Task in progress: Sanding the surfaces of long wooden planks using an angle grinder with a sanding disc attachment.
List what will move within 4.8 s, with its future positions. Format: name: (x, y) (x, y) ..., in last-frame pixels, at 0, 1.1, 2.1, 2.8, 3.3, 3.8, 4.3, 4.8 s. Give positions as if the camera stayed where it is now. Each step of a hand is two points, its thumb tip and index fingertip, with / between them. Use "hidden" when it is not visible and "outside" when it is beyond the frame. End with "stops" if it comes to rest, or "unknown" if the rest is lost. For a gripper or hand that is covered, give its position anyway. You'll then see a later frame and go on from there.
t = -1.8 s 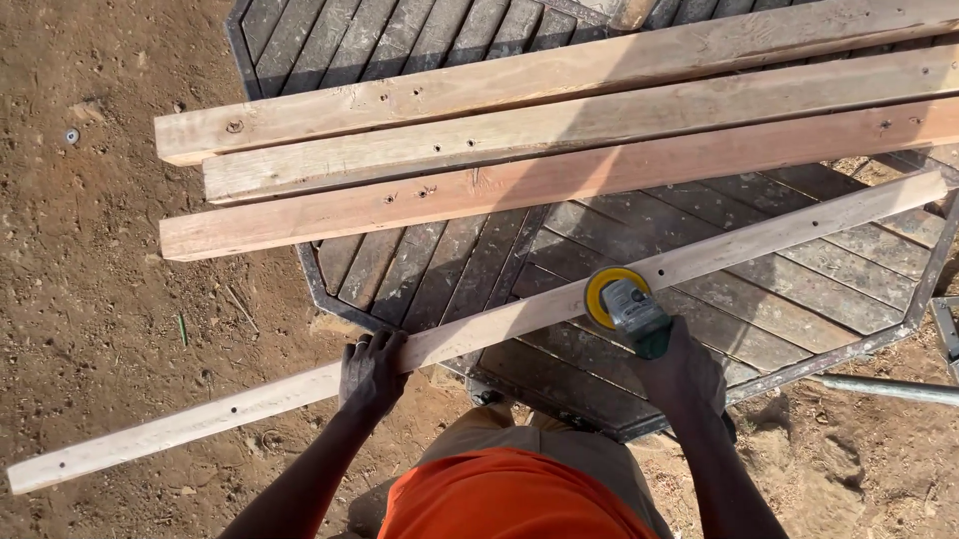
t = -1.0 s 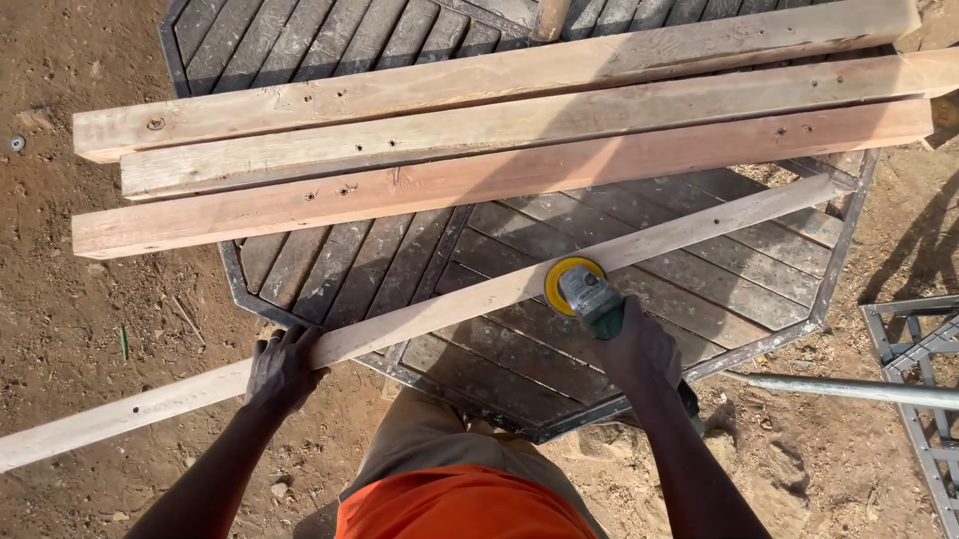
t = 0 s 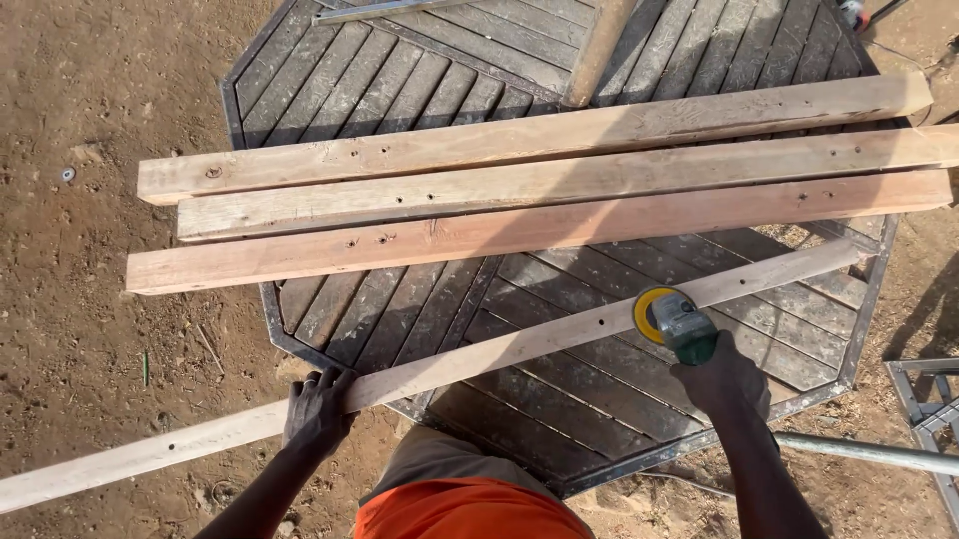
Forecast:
long pale wooden plank with drilled holes: (420, 374) (415, 377) (546, 364) (578, 349) (578, 351) (567, 360) (535, 379) (528, 386)
green angle grinder with yellow sanding disc: (688, 332) (780, 340) (564, 389) (562, 399) (672, 365) (498, 411) (459, 434) (469, 432)
left hand: (354, 413)/(356, 379) (358, 418)/(357, 378) (446, 423)/(428, 361) (358, 451)/(339, 423) (361, 447)/(342, 419) (357, 452)/(343, 416) (274, 476)/(242, 430) (171, 475)/(126, 463)
right hand: (669, 368)/(713, 345) (753, 375)/(803, 361) (573, 415)/(589, 365) (563, 428)/(591, 375) (661, 409)/(696, 366) (486, 457)/(524, 397) (424, 472)/(490, 429) (449, 475)/(493, 450)

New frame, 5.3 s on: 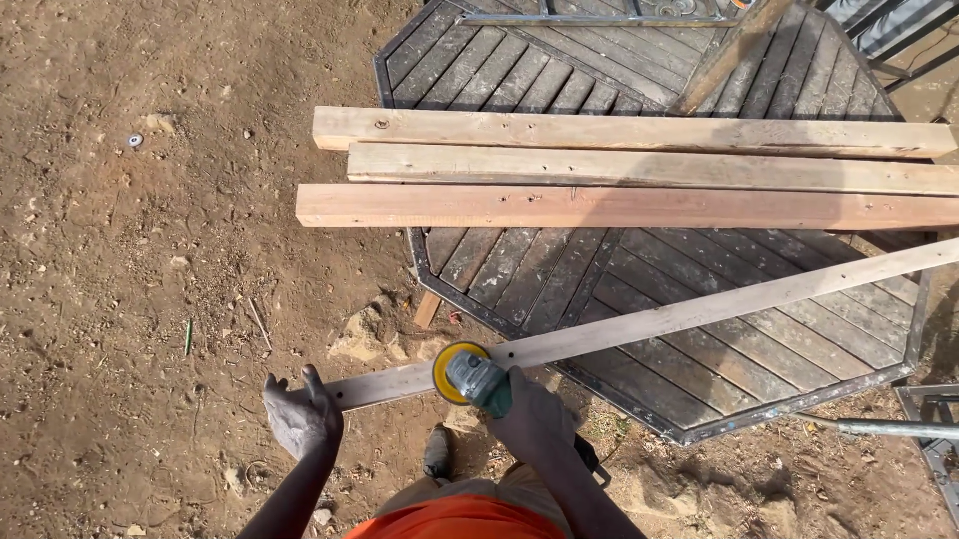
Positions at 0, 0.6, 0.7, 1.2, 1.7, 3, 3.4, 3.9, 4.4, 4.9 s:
long pale wooden plank with drilled holes: (697, 311) (668, 318) (668, 320) (664, 324) (602, 326) (595, 327) (585, 328) (617, 321) (635, 319) (640, 322)
green angle grinder with yellow sanding disc: (485, 385) (566, 359) (512, 376) (597, 369) (383, 431) (348, 433) (439, 391) (329, 426) (544, 443) (517, 508)
left hand: (308, 366)/(270, 377) (264, 393)/(280, 382) (264, 395)/(286, 383) (278, 398)/(293, 386) (278, 392)/(300, 393) (241, 373)/(301, 396) (231, 373)/(298, 396) (229, 373)/(296, 395) (280, 412)/(294, 384) (307, 430)/(314, 394)
right hand: (487, 420)/(511, 385) (563, 400)/(589, 369) (515, 415)/(536, 385) (588, 407)/(619, 374) (380, 474)/(409, 431) (333, 476)/(375, 428) (419, 433)/(469, 401) (333, 457)/(362, 412) (509, 471)/(555, 459) (474, 531)/(498, 531)

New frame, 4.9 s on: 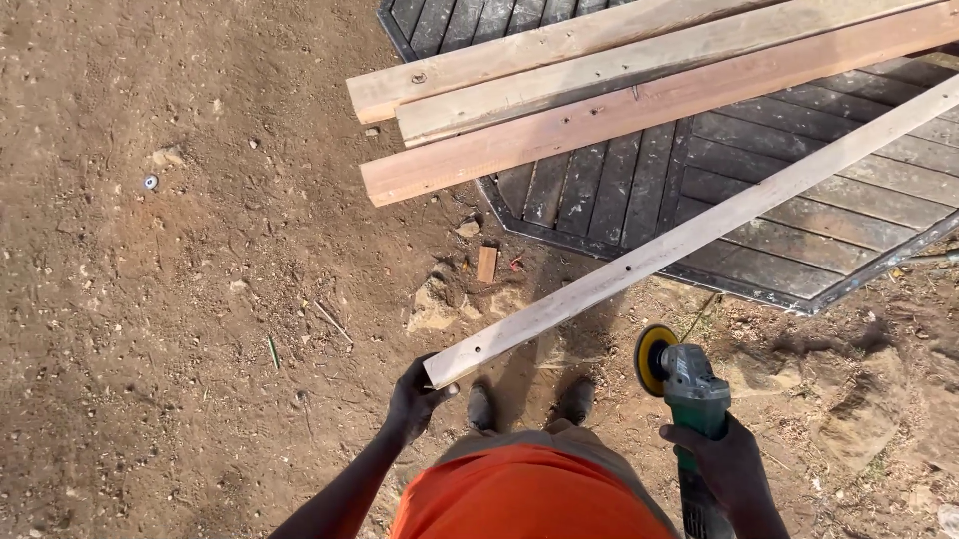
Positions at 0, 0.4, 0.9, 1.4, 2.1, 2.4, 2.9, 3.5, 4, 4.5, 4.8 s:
long pale wooden plank with drilled holes: (764, 195) (779, 192) (776, 196) (750, 217) (828, 305) (869, 363) (907, 492) outside outside outside outside
green angle grinder with yellow sanding disc: (695, 401) (700, 397) (721, 409) (721, 458) outside outside outside outside outside outside outside
left hand: (455, 390)/(444, 358) (463, 401)/(453, 375) (471, 395)/(450, 384) (495, 397)/(476, 367) (574, 501)/(578, 478) (609, 536)/outside outside outside outside outside outside
right hand: (662, 432)/(680, 426) (665, 421)/(682, 419) (686, 431)/(694, 424) (684, 476)/(697, 470) outside outside outside outside outside outside outside

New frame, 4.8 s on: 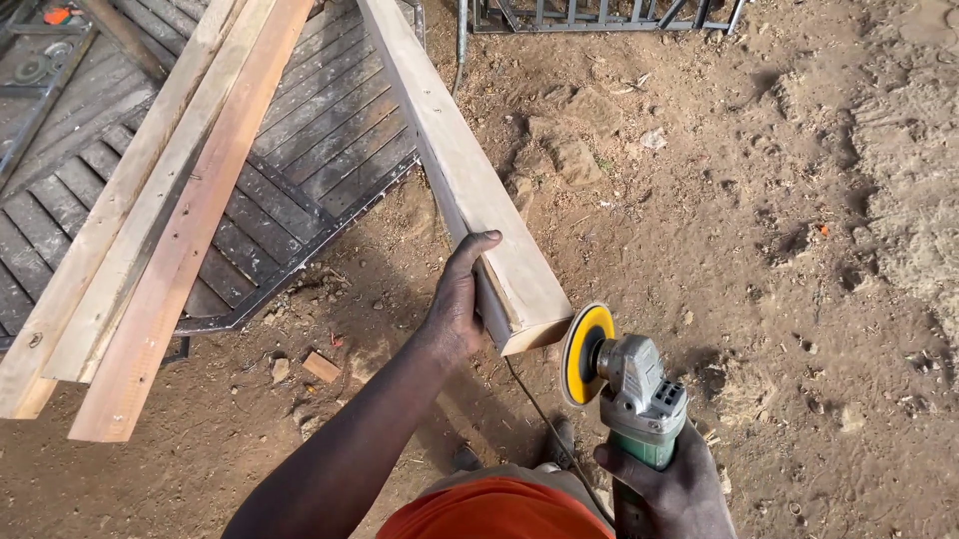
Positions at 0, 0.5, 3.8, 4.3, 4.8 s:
long pale wooden plank with drilled holes: (444, 132) (449, 111) hidden (552, 287) (660, 216)
green angle grinder with yellow sanding disc: (641, 410) (602, 430) hidden hidden hidden
left hand: (496, 232)/(510, 240) (514, 220)/(518, 215) unknown
right hand: (598, 452)/(621, 436) (571, 479)/(584, 438) unknown

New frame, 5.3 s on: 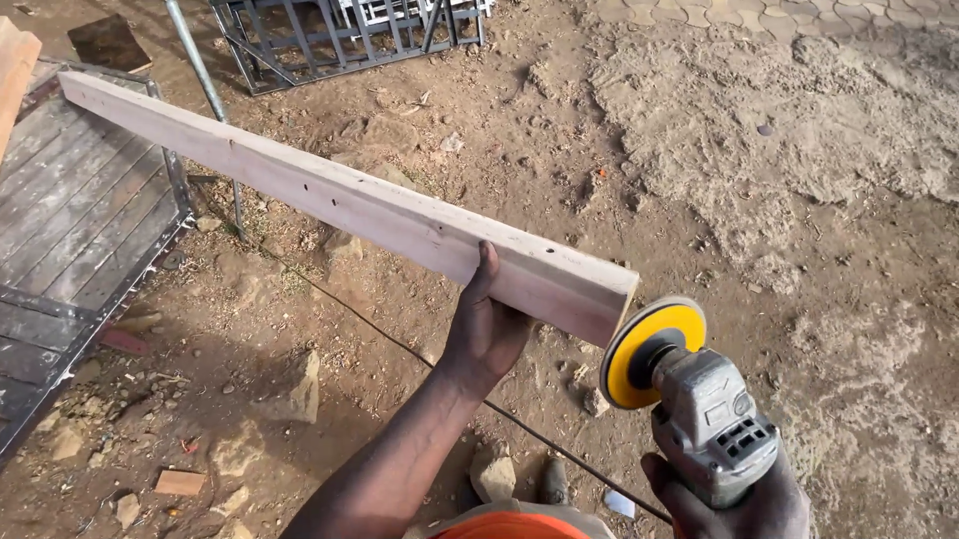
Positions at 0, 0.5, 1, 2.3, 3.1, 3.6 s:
long pale wooden plank with drilled holes: (277, 169) (293, 156) (316, 162) (287, 198) (292, 228) (312, 233)
green angle grinder with yellow sanding disc: (707, 419) (649, 420) (664, 369) (691, 411) (688, 433) (655, 422)
left hand: (485, 246)/(514, 240) (486, 225)/(506, 214) (489, 235)/(511, 222) (461, 306)/(488, 291) (415, 355)/(465, 333) (408, 361)/(461, 319)
right hand: (647, 460)/(709, 388) (617, 463)/(659, 428) (626, 420)/(680, 408) (652, 461)/(666, 412) (672, 475)/(669, 424) (649, 478)/(649, 431)

